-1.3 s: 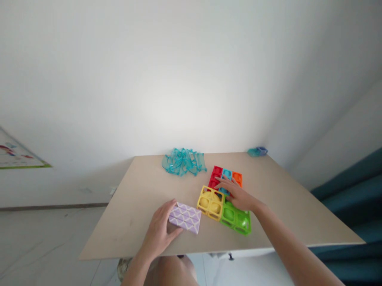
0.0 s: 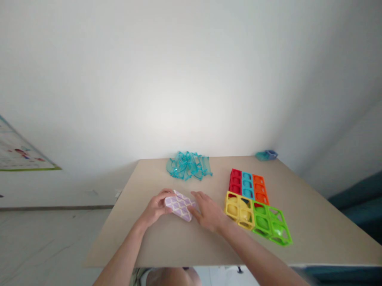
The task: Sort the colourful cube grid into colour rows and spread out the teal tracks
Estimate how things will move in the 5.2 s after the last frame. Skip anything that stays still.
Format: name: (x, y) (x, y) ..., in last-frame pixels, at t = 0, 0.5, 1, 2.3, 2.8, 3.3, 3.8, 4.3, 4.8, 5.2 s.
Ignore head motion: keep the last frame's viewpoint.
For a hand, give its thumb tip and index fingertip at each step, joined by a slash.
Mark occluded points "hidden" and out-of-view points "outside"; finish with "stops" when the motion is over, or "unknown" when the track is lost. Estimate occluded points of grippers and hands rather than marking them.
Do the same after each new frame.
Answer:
purple and white snake puzzle: (180, 206) (177, 189) (174, 190) (182, 176) (180, 177) (179, 179) (177, 177) (177, 178) (177, 179) (176, 182)
left hand: (172, 210)/(175, 198) (169, 176)/(173, 179) (173, 177)/(172, 177) (182, 185)/(181, 181) (179, 179)/(180, 177) (179, 181)/(181, 180) (176, 180)/(174, 175) (177, 182)/(176, 179) (178, 183)/(177, 183) (179, 183)/(178, 182)
right hand: (191, 206)/(190, 193) (180, 186)/(179, 183) (180, 187)/(184, 197) (184, 184)/(183, 182) (183, 186)/(182, 182) (184, 188)/(182, 184) (187, 182)/(188, 178) (182, 184)/(183, 184) (180, 187)/(183, 183) (179, 191)/(180, 188)

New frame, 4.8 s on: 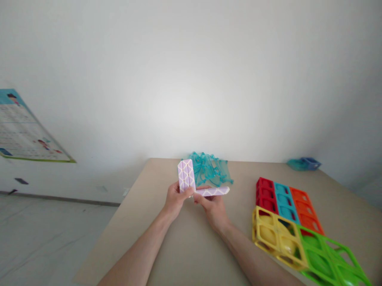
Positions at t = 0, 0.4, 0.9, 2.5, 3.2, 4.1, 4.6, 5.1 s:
purple and white snake puzzle: (192, 184) (191, 187) (191, 189) (187, 200) (193, 221) (215, 201) (214, 199) (203, 193)
left hand: (192, 189)/(191, 188) (194, 188)/(193, 187) (192, 187)/(189, 188) (184, 179)/(186, 185) (196, 189)/(195, 196) (192, 188)/(194, 190) (192, 190)/(196, 184) (188, 189)/(200, 188)
right hand: (195, 194)/(198, 189) (194, 199)/(196, 196) (199, 190)/(190, 207) (186, 205)/(192, 220) (195, 194)/(199, 211) (195, 197)/(200, 198) (200, 191)/(202, 201) (206, 191)/(205, 205)

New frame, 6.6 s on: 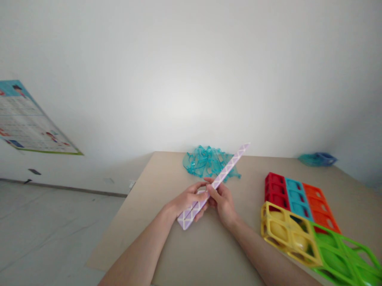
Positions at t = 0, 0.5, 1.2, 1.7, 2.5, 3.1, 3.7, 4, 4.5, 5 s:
purple and white snake puzzle: (210, 189) (204, 179) (217, 174) (220, 172) (226, 154) (235, 158) (249, 169) (248, 166) (248, 165) (258, 188)
left hand: (208, 194)/(212, 188) (200, 179)/(197, 190) (201, 179)/(201, 187) (208, 189)/(208, 179) (193, 181)/(192, 174) (196, 176)/(191, 176) (206, 184)/(201, 180) (204, 182)/(201, 182) (204, 182)/(200, 182) (199, 179)/(198, 182)
right hand: (209, 184)/(205, 180) (197, 195)/(198, 187) (205, 190)/(206, 182) (210, 184)/(209, 179) (200, 195)/(203, 185) (205, 189)/(211, 181) (210, 185)/(217, 179) (208, 185)/(216, 178) (207, 185)/(215, 178) (203, 191)/(210, 184)

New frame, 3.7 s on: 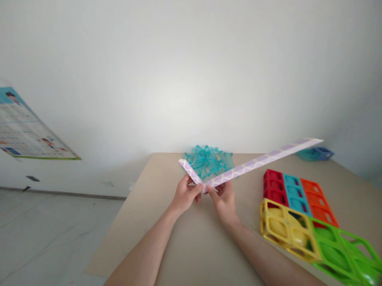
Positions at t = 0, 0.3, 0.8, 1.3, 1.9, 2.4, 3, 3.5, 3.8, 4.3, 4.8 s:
purple and white snake puzzle: (245, 168) (244, 164) (243, 164) (254, 186) (250, 188) (246, 198) (235, 182) (211, 150) (205, 143) (213, 143) (213, 144)
left hand: (203, 184)/(199, 180) (202, 182)/(199, 182) (201, 182)/(198, 182) (197, 179)/(196, 182) (197, 178)/(197, 183) (190, 175)/(192, 182) (178, 170)/(182, 171) (164, 161)/(166, 164) (170, 151)/(171, 154) (177, 147)/(181, 145) (166, 162)/(164, 161)
right hand: (208, 184)/(215, 179) (206, 185)/(214, 177) (204, 185)/(212, 177) (201, 191)/(208, 183) (201, 194)/(206, 186) (205, 189)/(213, 183) (215, 180)/(214, 178) (208, 186)/(205, 179) (206, 186)/(203, 184) (203, 187)/(200, 186) (197, 198)/(193, 195)

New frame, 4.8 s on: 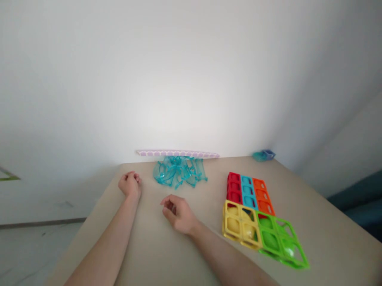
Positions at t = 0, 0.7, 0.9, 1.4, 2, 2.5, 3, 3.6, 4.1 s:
colourful cube grid: (254, 213) (255, 216) (241, 228) (218, 241) (205, 246) (204, 242) (207, 242) (223, 242) (220, 241)
orange, blue and red cube strip: hidden hidden hidden (182, 230) (169, 246) (167, 247) (167, 249) (145, 230) (138, 227)
left hand: (136, 174)/(134, 173) (135, 247)/(135, 245) (141, 246)/(142, 243) (174, 248)/(177, 223) (170, 258)/(172, 228) (169, 261)/(169, 231) (168, 263)/(168, 233) (150, 229)/(138, 219) (143, 226)/(126, 222)
right hand: (165, 210)/(162, 206) (228, 215)/(233, 195) (225, 251)/(217, 216) outside/(217, 235) (199, 280)/(195, 230) (187, 261)/(186, 228) (187, 264)/(186, 229) (217, 256)/(199, 235) (204, 271)/(194, 237)

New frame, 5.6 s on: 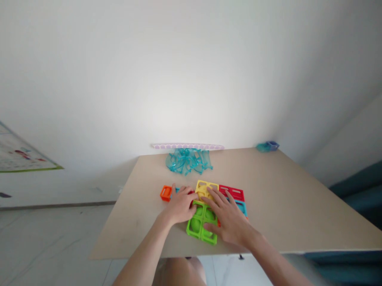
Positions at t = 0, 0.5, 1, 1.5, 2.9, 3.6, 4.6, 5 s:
colourful cube grid: (216, 210) (218, 210) (218, 210) (225, 208) stops
orange, blue and red cube strip: (177, 194) (176, 194) (176, 194) (161, 194) (157, 203) (157, 203) (157, 197) (157, 196)
green cube: (198, 211) (198, 212) (199, 211) (183, 208) (182, 202) (181, 197) (180, 194) (180, 194)
yellow cube: (201, 197) (201, 197) (200, 198) (187, 195) (183, 191) (191, 193) stops
left hand: (194, 205)/(201, 203) (194, 204)/(200, 201) (195, 205)/(199, 204) (178, 200)/(182, 199) (188, 204)/(180, 193) (178, 203)/(181, 191) (180, 200)/(188, 185) (185, 197)/(192, 187)
right hand: (205, 226)/(202, 197) (194, 224)/(201, 192) (195, 222)/(204, 190) (200, 220)/(207, 190) (202, 212)/(208, 189) (201, 213)/(207, 189) (202, 214)/(205, 191) (205, 213)/(205, 192)

